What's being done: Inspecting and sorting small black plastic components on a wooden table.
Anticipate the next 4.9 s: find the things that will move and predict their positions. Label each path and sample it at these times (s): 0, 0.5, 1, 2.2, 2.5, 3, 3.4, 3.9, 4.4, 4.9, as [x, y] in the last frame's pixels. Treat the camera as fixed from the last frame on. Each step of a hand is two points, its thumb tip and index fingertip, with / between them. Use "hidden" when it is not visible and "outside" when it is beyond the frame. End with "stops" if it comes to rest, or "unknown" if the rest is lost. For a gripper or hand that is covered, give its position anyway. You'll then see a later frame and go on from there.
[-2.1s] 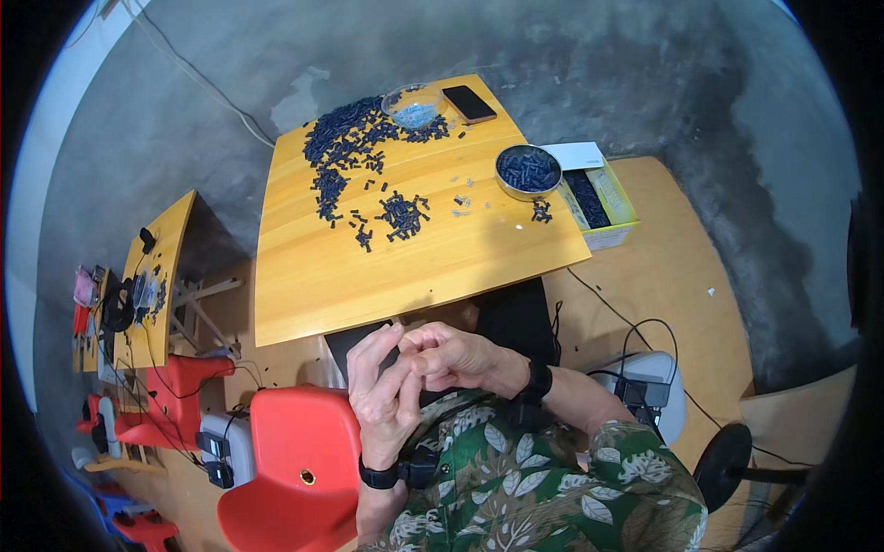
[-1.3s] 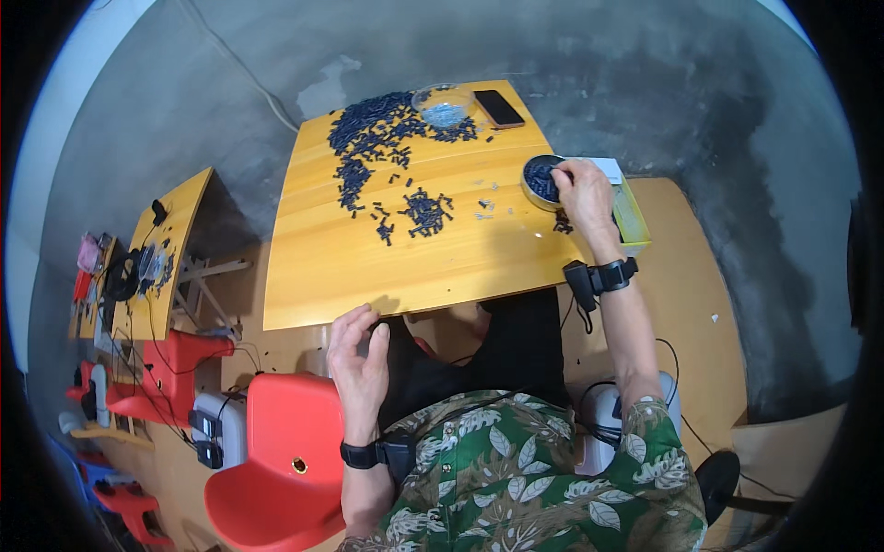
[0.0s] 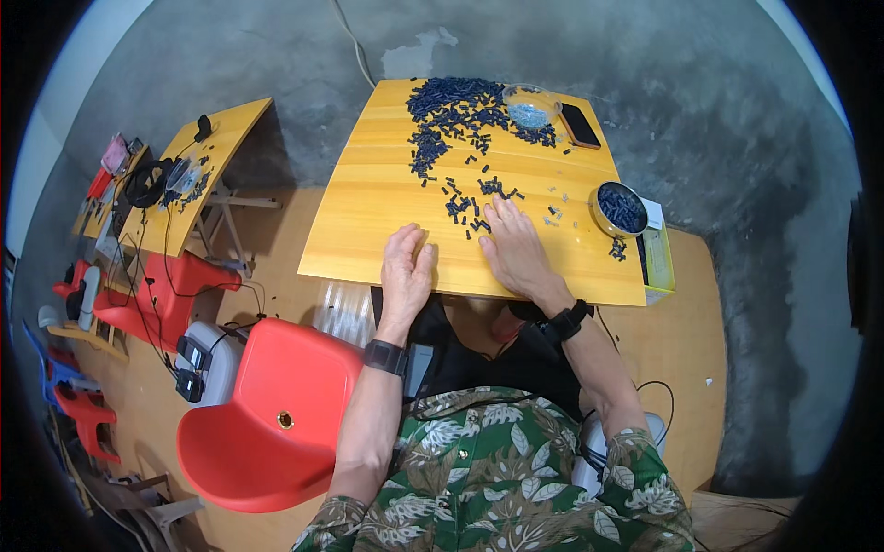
left hand: [428, 247]/[422, 233] [458, 261]/[440, 229] unknown
right hand: [485, 242]/[490, 211] [526, 216]/[524, 205] [507, 271]/[520, 250] [488, 291]/[491, 290] [484, 329]/[485, 326] [499, 322]/[485, 318] [490, 332]/[484, 324] [492, 317]/[480, 319] [486, 322]/[479, 325] [482, 327]/[479, 320]

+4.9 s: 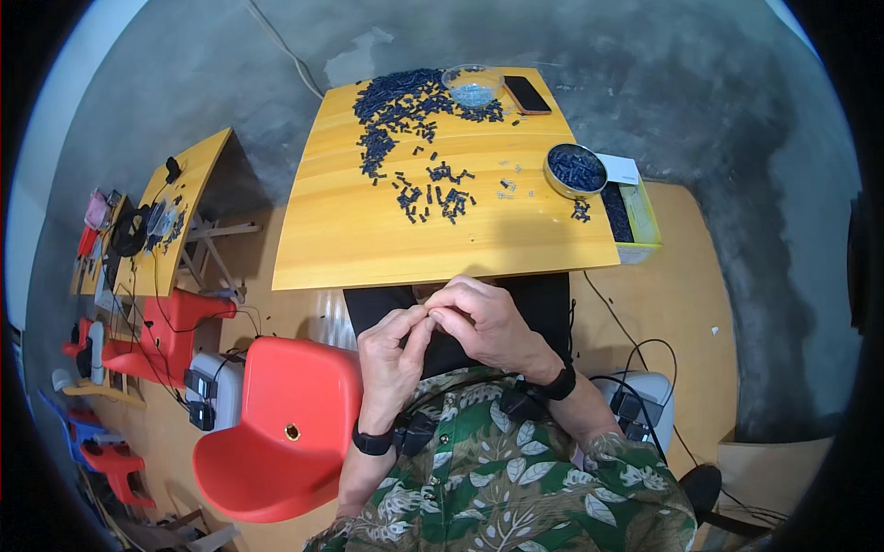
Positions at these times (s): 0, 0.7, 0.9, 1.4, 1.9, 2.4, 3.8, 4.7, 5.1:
right hand: [438, 312]/[434, 305] [479, 240]/[483, 241] [520, 192]/[521, 192] [518, 176]/[517, 177] [514, 178]/[514, 180] [514, 179]/[515, 177] [448, 315]/[443, 311] [443, 317]/[448, 318] [478, 212]/[481, 211]

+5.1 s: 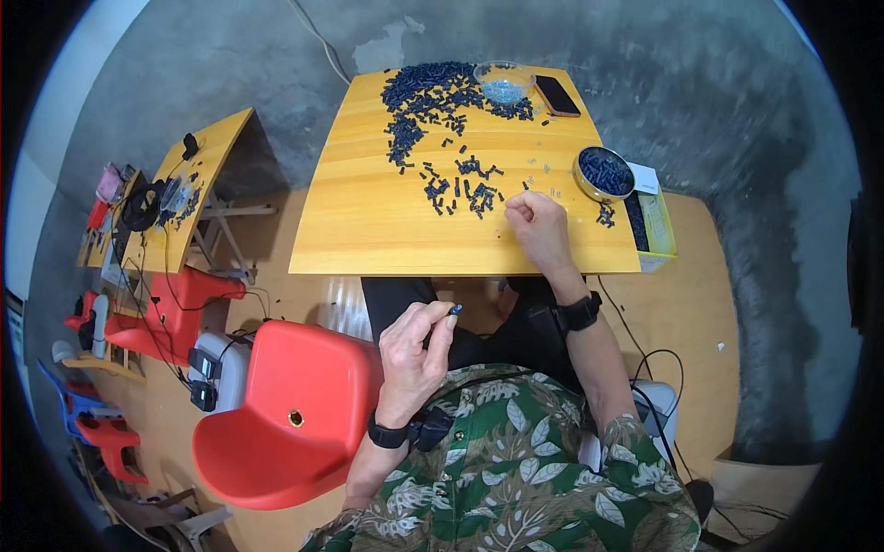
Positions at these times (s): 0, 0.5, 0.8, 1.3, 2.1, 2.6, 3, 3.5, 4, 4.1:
small black plastic connector: hidden hidden [492, 230] [479, 310] [474, 314] [469, 324] [465, 320] [465, 312] stops
right hand: [506, 209]/[508, 208] [501, 199]/[505, 197] [504, 230]/[502, 231] [490, 309]/[482, 298] [486, 313]/[482, 309] [482, 320]/[479, 319] [474, 319]/[469, 315] [477, 299]/[464, 305] [470, 300]/[466, 316] [469, 298]/[465, 318]

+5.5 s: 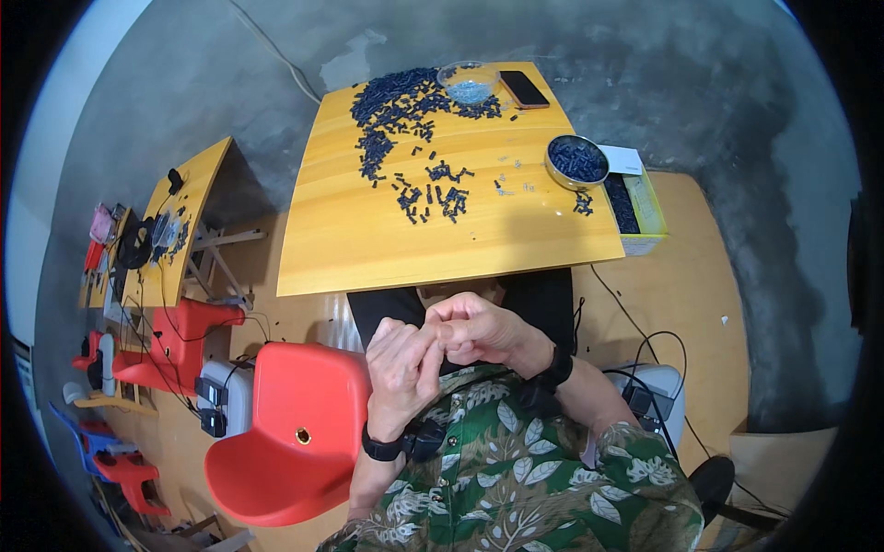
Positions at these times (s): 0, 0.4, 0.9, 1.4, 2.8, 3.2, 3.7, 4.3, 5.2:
small black plastic sleeve: hidden hidden hidden hidden hidden hidden [447, 296] [436, 319] [432, 319]
left hand: [445, 335]/[441, 334] [440, 335]/[442, 331] [439, 337]/[441, 337] [430, 328]/[430, 325] [434, 328]/[432, 316] [436, 327]/[436, 316] [428, 322]/[425, 305] [436, 329]/[431, 309] [432, 327]/[429, 315]
right hand: [435, 327]/[440, 338] [432, 327]/[443, 338] [430, 325]/[445, 336] [419, 319]/[432, 332] [455, 193]/[466, 191] [454, 187]/[461, 183] [457, 287]/[442, 286] [446, 303]/[442, 315] [439, 318]/[436, 313]

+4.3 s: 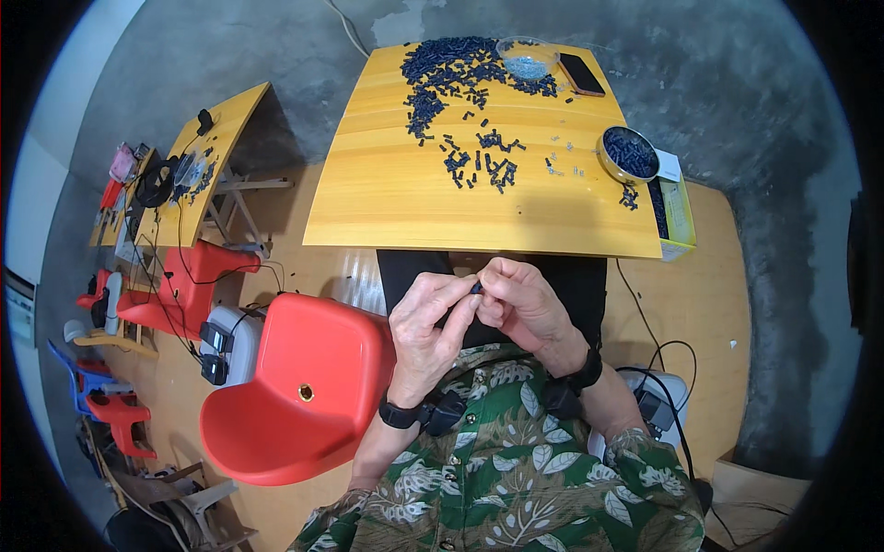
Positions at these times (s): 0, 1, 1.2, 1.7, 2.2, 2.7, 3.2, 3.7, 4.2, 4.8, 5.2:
tiny clear blue insert: hidden hidden hidden hidden hidden hidden [506, 259] [500, 278] [497, 281] [491, 283] [487, 289]
left hand: [474, 298]/[474, 276] [469, 296]/[468, 283] [469, 295]/[465, 286] [463, 292]/[462, 288] [462, 294]/[459, 287] [460, 296]/[456, 288] [462, 295]/[459, 287] [468, 298]/[467, 289] stops
right hand: [489, 273]/[483, 285] [480, 287]/[478, 282] [477, 289]/[475, 284] [506, 249]/[508, 254] [559, 151]/[557, 154] [558, 143]/[562, 143] [519, 258]/[504, 249] [509, 280]/[490, 269] [510, 280]/[497, 273] [505, 278]/[496, 272] [495, 285]/[492, 279]

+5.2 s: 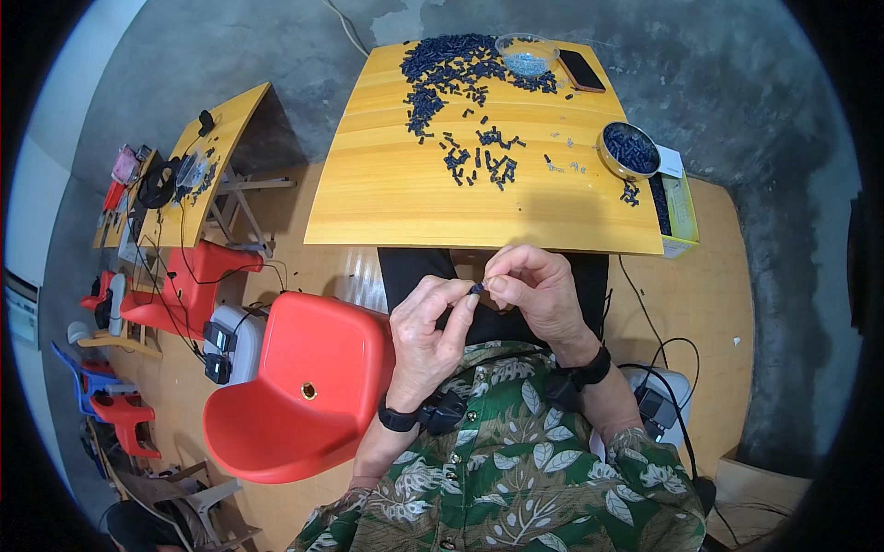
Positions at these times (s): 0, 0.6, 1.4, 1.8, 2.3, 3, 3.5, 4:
small black plastic connector: hidden hidden hidden hidden [502, 256] [495, 283] stops
right hand: [494, 282]/[491, 276] [492, 294]/[494, 289] [505, 186]/[509, 186] [498, 188]/[506, 183] [512, 258]/[491, 245] [511, 281]/[500, 275] stops

